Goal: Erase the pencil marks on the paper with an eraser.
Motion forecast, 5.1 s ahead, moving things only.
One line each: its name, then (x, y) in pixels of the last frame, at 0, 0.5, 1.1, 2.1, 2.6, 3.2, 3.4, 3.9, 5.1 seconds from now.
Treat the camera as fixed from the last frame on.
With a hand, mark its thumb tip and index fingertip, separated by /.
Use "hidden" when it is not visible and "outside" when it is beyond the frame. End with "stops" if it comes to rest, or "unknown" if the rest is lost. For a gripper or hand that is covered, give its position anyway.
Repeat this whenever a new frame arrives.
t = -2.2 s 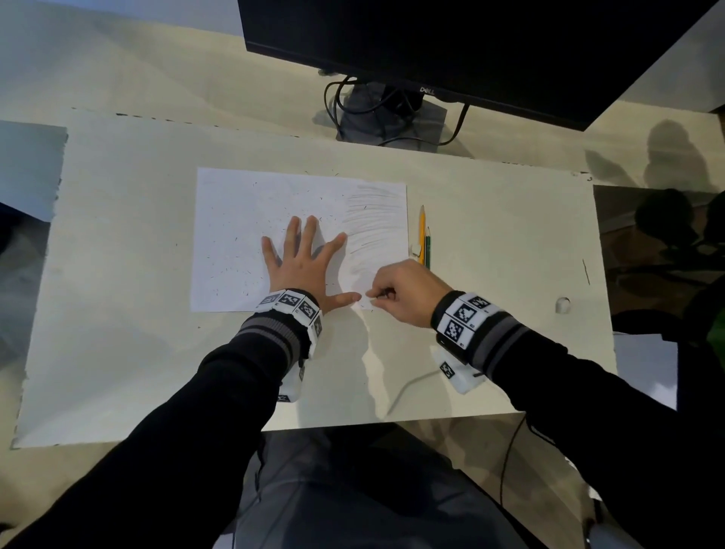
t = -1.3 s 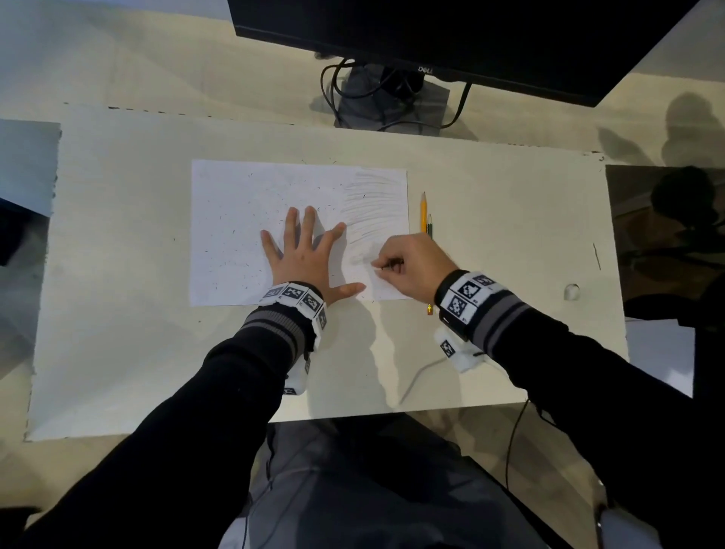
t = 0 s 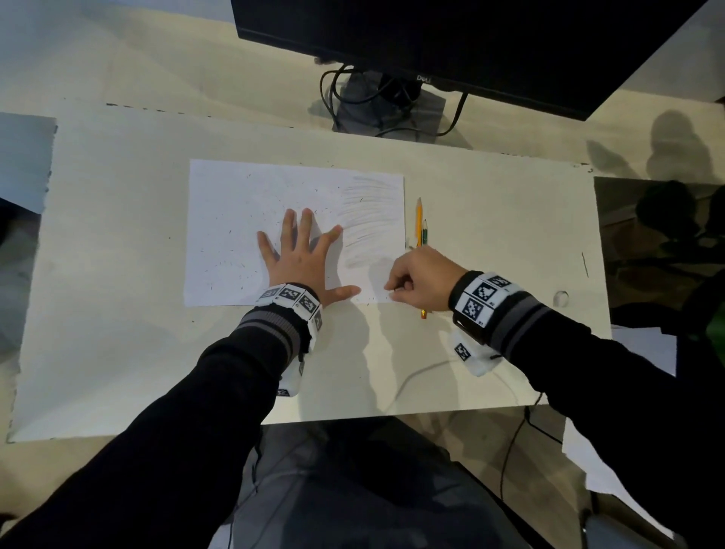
small white eraser: (390, 292) (383, 259) (387, 285) (374, 281) (366, 290) (374, 277) (376, 280) (370, 273) (361, 281)
white paper sheet with pencil marks: (297, 234) (297, 234) (297, 234) (286, 247) (271, 247) stops
left hand: (359, 286)/(335, 222) (359, 287)/(335, 222) (359, 287)/(336, 221) (350, 292)/(324, 227) (348, 297)/(310, 230) stops
right hand: (392, 290)/(388, 288) (386, 258)/(382, 256) (391, 288)/(385, 283) (375, 282)/(373, 276) (370, 289)/(361, 283) (377, 277)/(372, 275) (378, 278)/(372, 275) (373, 275)/(367, 270) (367, 281)/(360, 276)

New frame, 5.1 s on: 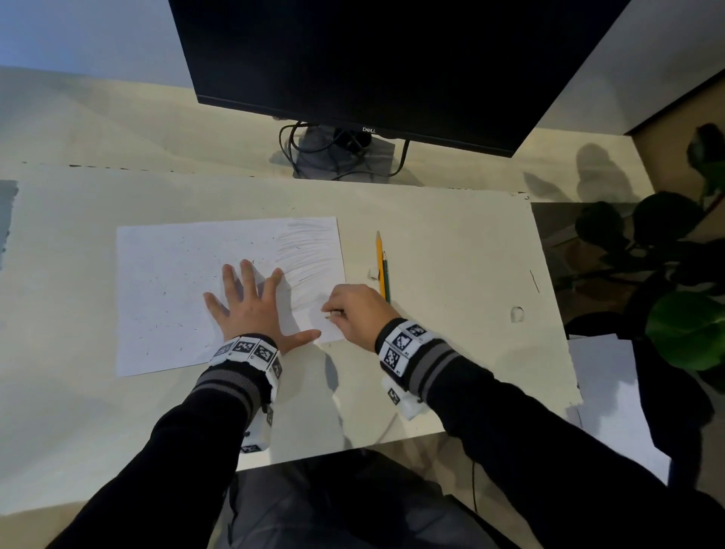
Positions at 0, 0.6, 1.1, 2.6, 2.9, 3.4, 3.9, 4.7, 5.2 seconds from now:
small white eraser: (327, 314) (332, 327) (324, 302) (289, 311) (289, 308) (289, 300) (284, 319) (309, 285) (300, 305)
left hand: (320, 331)/(274, 269) (319, 331)/(272, 268) (310, 333)/(275, 267) (306, 337)/(268, 266) (305, 337)/(268, 266) (305, 337)/(268, 265) (298, 333)/(268, 264) (305, 338)/(268, 266) (304, 338)/(267, 266)
right hand: (332, 313)/(326, 309) (331, 323)/(328, 320) (321, 303)/(320, 301) (290, 311)/(291, 312) (290, 310)/(290, 307) (289, 302)/(291, 299) (288, 324)/(287, 320) (307, 285)/(307, 284) (299, 305)/(299, 304)

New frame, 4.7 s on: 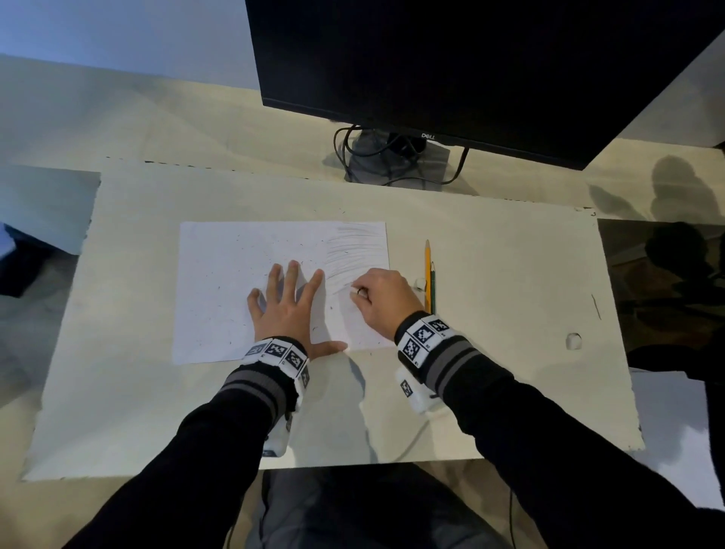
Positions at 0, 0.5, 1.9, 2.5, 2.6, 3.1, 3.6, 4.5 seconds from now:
small white eraser: (355, 291) (344, 310) (363, 300) (360, 302) (364, 293) (374, 313) (360, 284) (372, 310)
left hand: (347, 344)/(316, 269) (346, 344)/(315, 268) (346, 343)/(316, 269) (349, 343)/(322, 267) (349, 342)/(328, 267) stops
right hand: (353, 292)/(353, 290) (344, 310)/(343, 310) (364, 300)/(361, 299) (360, 301)/(356, 301) (366, 296)/(361, 293) (374, 312)/(367, 310) (361, 287)/(357, 284) (374, 312)/(369, 310)

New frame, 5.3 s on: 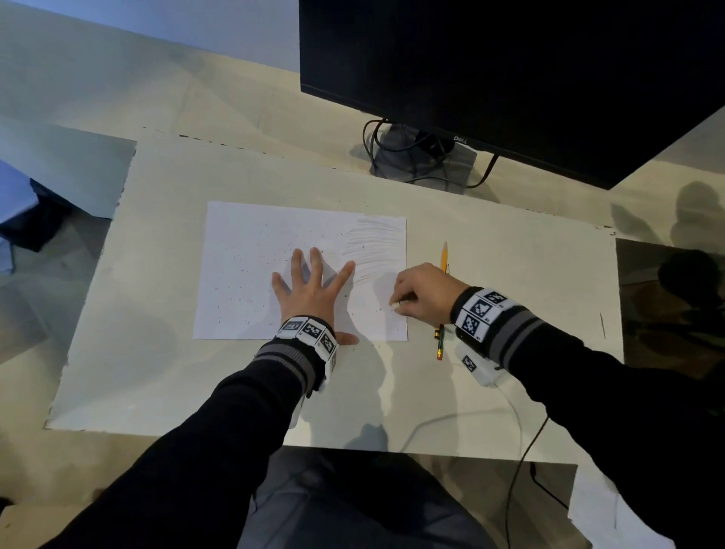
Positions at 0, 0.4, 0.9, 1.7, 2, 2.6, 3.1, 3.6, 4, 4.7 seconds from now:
small white eraser: (395, 306) (397, 303) (389, 284) (385, 279) (405, 311) (400, 304) (354, 294) (348, 290) (344, 294) (346, 266)
left hand: (356, 340)/(348, 259) (357, 340)/(348, 259) (356, 341)/(347, 260) (356, 340)/(352, 259) (357, 340)/(354, 258) (356, 342)/(351, 259) (364, 340)/(320, 252) stops
right hand: (396, 306)/(391, 303) (397, 300)/(391, 298) (390, 287)/(385, 283) (388, 279)/(384, 275) (407, 310)/(401, 308) (403, 307)/(398, 303) (351, 296)/(352, 296) (347, 291)/(347, 289) (342, 296)/(344, 294) (343, 267)/(348, 270)

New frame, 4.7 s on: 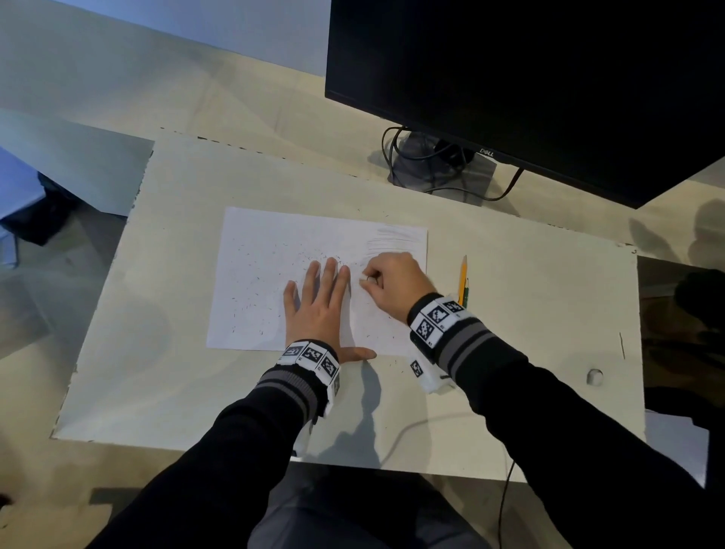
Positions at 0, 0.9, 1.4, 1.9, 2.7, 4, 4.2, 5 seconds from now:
small white eraser: (365, 277) (359, 291) (372, 288) (387, 286) (369, 293) (373, 276) (391, 276) (380, 295)
right hand: (362, 279)/(367, 282) (357, 294)/(360, 295) (372, 290)/(375, 292) (387, 287)/(388, 290) (368, 296)/(366, 290) (375, 278)/(372, 279) (391, 279)/(389, 282) (379, 298)/(379, 296)

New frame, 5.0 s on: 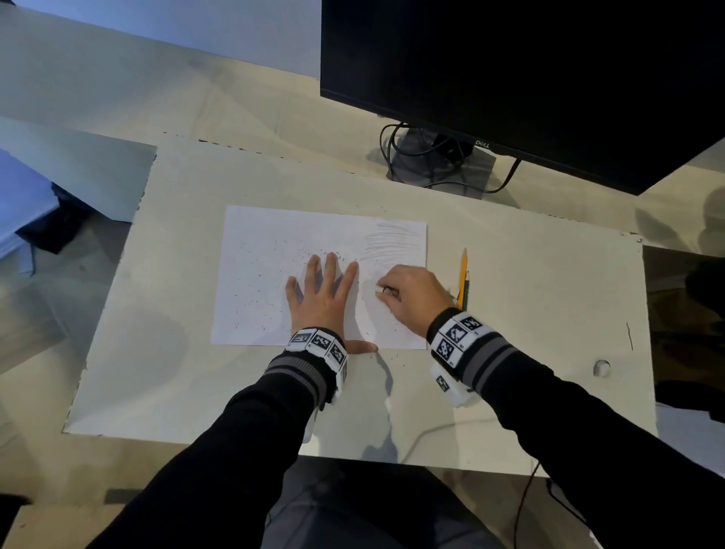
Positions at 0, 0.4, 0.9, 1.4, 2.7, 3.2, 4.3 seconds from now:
small white eraser: (379, 289) (390, 272) (381, 280) (383, 292) (402, 273) (400, 286) (436, 253)
left hand: (376, 345)/(349, 260) (376, 345)/(350, 260) (378, 345)/(362, 262) (379, 348)/(365, 262) (386, 322)/(368, 263) stops
right hand: (379, 291)/(379, 290) (389, 277)/(389, 273) (379, 283)/(384, 285) (382, 292)/(385, 293) (401, 273)/(400, 273) (399, 288)/(399, 287) (437, 257)/(436, 250)

